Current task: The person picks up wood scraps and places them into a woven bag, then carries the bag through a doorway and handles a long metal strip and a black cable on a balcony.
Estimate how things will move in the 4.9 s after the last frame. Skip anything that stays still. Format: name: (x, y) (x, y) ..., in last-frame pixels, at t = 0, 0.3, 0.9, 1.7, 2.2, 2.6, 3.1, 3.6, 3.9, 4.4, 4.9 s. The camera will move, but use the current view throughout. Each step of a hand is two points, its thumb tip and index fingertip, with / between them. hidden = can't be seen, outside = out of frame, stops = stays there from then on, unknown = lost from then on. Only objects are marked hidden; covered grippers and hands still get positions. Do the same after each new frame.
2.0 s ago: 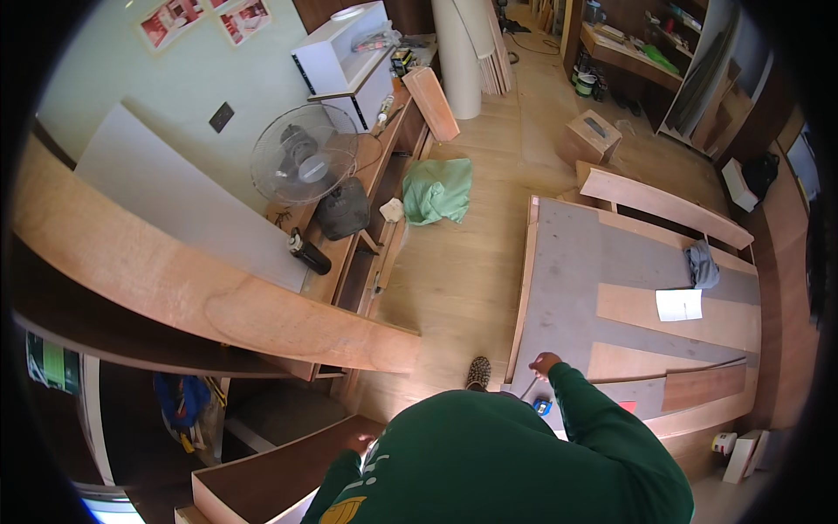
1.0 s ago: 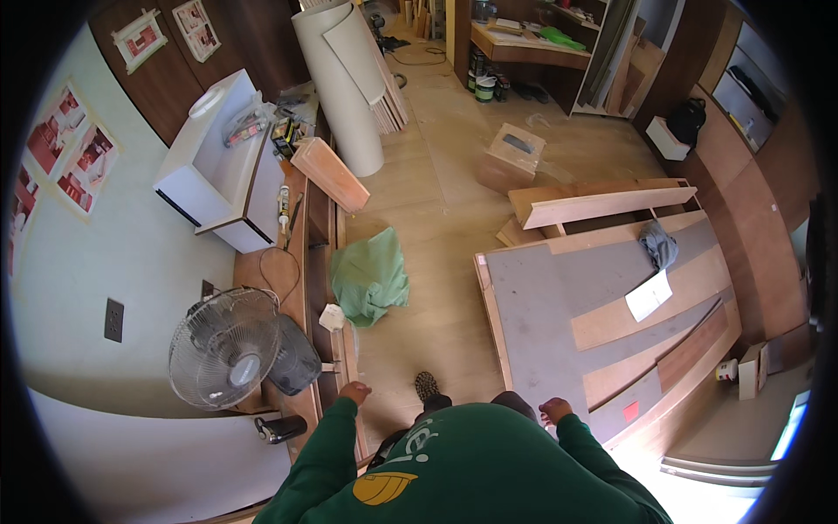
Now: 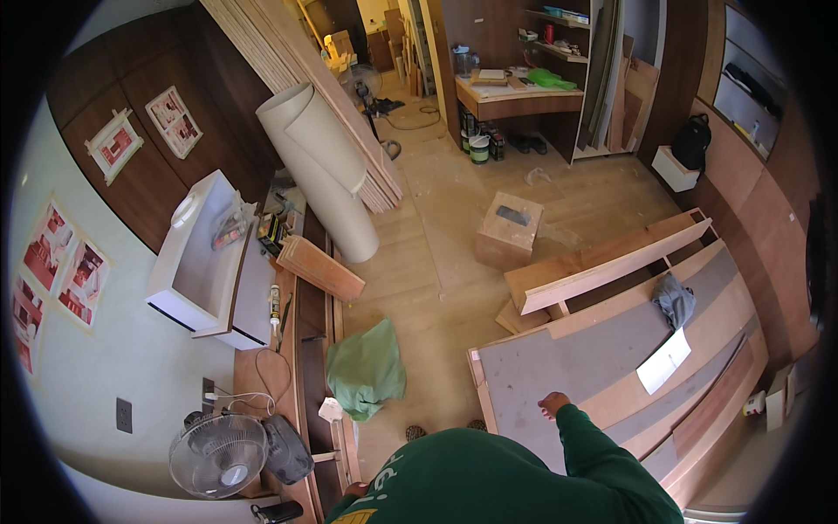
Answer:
left hand: (373, 484)/(371, 489) (361, 449)/(360, 452) (369, 466)/(363, 465) (374, 473)/(368, 474) (375, 470)/(370, 471) (373, 470)/(367, 471) (367, 462)/(363, 467) (367, 462)/(363, 467) (371, 440)/(362, 443) (373, 402)/(365, 399) (376, 353)/(376, 348)
right hand: (537, 403)/(541, 408) (537, 428)/(543, 437) (540, 418)/(544, 426) (537, 425)/(540, 431) (538, 425)/(542, 431) (536, 422)/(540, 428) (538, 422)/(542, 428) (533, 439)/(536, 442) (516, 448)/(520, 451) (514, 452)/(519, 457) (433, 415)/(441, 416)

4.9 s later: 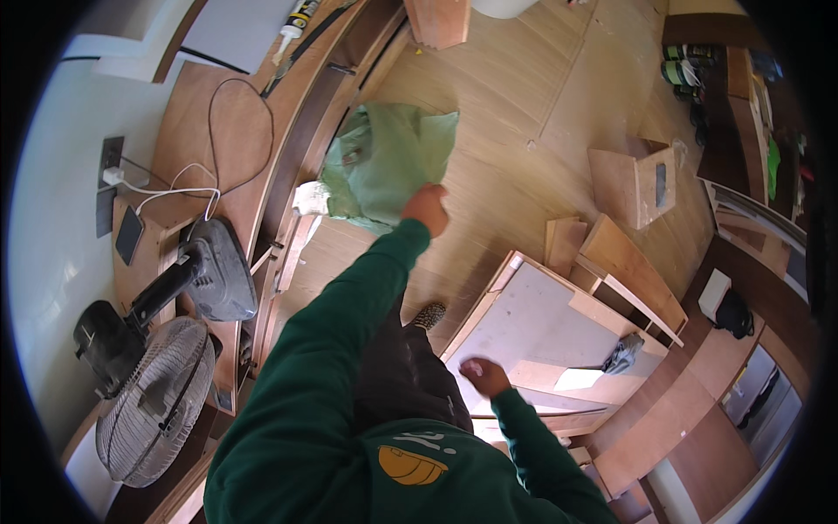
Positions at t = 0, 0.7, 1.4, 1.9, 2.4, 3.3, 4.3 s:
green woven bag: (386, 164) (397, 175) (444, 171) (467, 200) (534, 245) (553, 284) (533, 281)
left hand: (439, 205)/(443, 193) (351, 227)/(348, 197) (384, 156)/(387, 141) (480, 170)/(483, 166) (604, 259)/(605, 245) (539, 275)/(537, 274) (487, 257)/(481, 253)
right hand: (462, 370)/(463, 366) (477, 198)/(465, 198) (537, 206)/(525, 204) (476, 245)/(470, 244) (566, 258)/(557, 243) (617, 285)/(615, 290) (612, 264)/(603, 294)

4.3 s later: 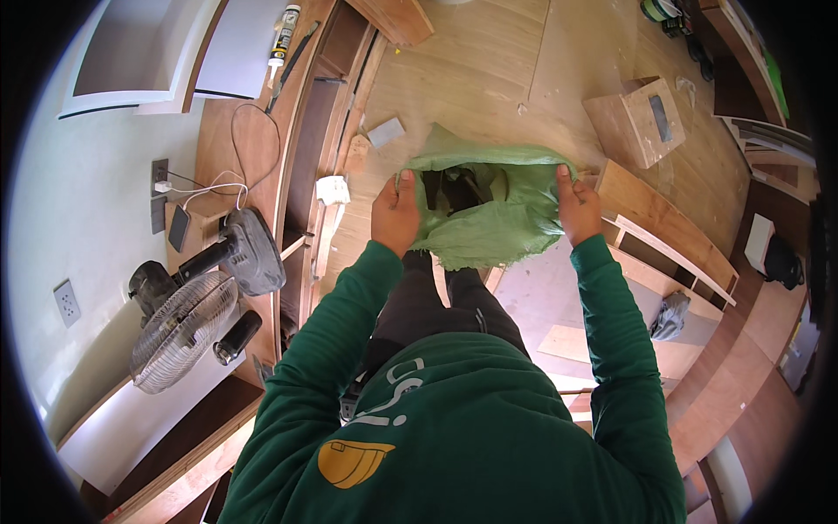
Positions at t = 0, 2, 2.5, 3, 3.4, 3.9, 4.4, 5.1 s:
green woven bag: (487, 203) (501, 206) (508, 196) (472, 175) (515, 193) (489, 207) (488, 202) (505, 212)
left hand: (406, 172)/(417, 178) (413, 181)/(430, 182) (419, 145)/(439, 151) (411, 98)/(441, 114) (667, 244)/(655, 245) (549, 187)/(554, 163) (577, 179)/(597, 150) (599, 198)/(623, 178)
right hand: (561, 170)/(569, 207) (554, 245)/(567, 205) (573, 222)/(576, 193) (562, 220)/(559, 201) (562, 263)/(565, 244) (525, 269)/(533, 255) (552, 257)/(557, 246) (583, 270)/(573, 278)

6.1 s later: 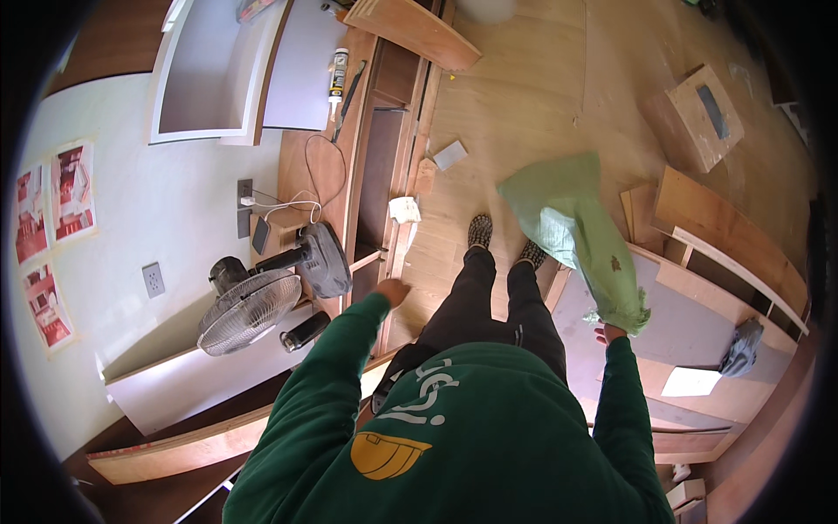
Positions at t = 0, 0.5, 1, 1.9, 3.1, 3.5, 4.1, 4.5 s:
plywood scrap with holes: (424, 176) (424, 176) (424, 176) (424, 176) (430, 170) (439, 162) (442, 169) (459, 189)
left hand: (411, 290)/(402, 290) (403, 308)/(396, 310) (391, 248)/(387, 254) (344, 162)/(330, 160) stops
right hand: (603, 316)/(601, 314) (592, 352)/(597, 353) (553, 316)/(555, 315) (485, 224)/(492, 224) (432, 178)/(446, 177) (455, 162)/(452, 156) (460, 172)/(459, 168) (468, 204)/(471, 191)

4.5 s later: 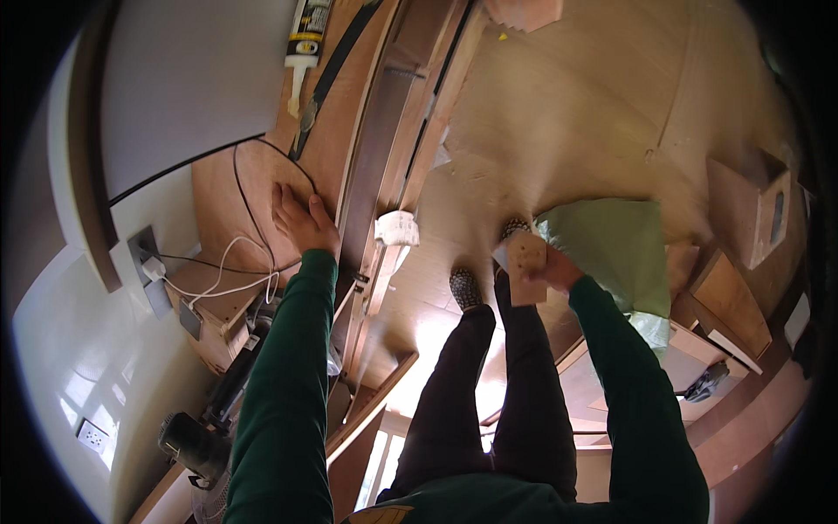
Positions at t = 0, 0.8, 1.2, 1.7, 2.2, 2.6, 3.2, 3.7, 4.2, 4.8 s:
green woven bag: (615, 255) (615, 255) (615, 255) (615, 255) (612, 301) (632, 327) (614, 300) (621, 300) (630, 324) (627, 330)
plywood scrap with holes: (526, 267) (566, 443) (609, 414) (646, 424) (649, 445) (636, 443) (616, 429) (641, 426) hidden hidden
grey laminated wood scrap: hidden hidden hidden (664, 415) (665, 438) (646, 442) hidden hidden hidden hidden
left hand: (314, 198)/(285, 186) (457, 269)/(461, 270) (530, 351)/(508, 347) (586, 401)/(597, 383) (633, 395)/(638, 388) (684, 407)/(687, 398) (644, 387)/(650, 369) (656, 396)/(654, 387) (708, 423)/(698, 403) (686, 441)/(684, 422)
right hand: (526, 281)/(524, 248) (555, 438)/(567, 424) (602, 410)/(609, 400) (641, 421)/(644, 403) (640, 444)/(649, 421) (623, 442)/(640, 423) (617, 422)/(611, 400) (638, 417)/(645, 391) (604, 392)/(618, 371) (635, 353)/(644, 332)

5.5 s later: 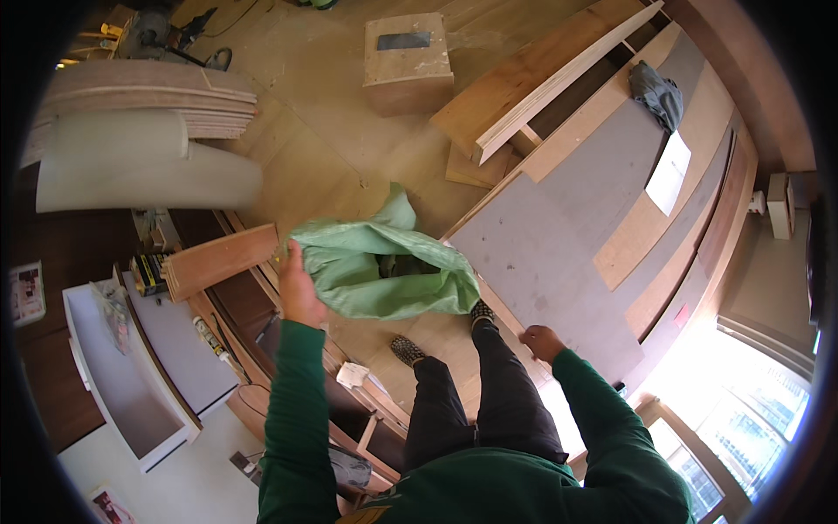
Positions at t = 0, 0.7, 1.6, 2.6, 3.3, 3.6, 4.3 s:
green woven bag: (386, 262) (299, 196) (316, 169) (346, 194) (365, 221) stops
left hand: (290, 240)/(313, 232) (191, 144)/(207, 144) (263, 159)/(254, 154) (283, 262)/(287, 254) (295, 308)/(296, 307) (305, 311)/(305, 312) (309, 306)/(310, 307)
right hand: (519, 339)/(522, 341) (548, 359)/(549, 361) (512, 349)/(517, 349) (481, 300)/(481, 304) (478, 205)/(482, 208) (512, 200)/(517, 198) (477, 195)/(490, 183)

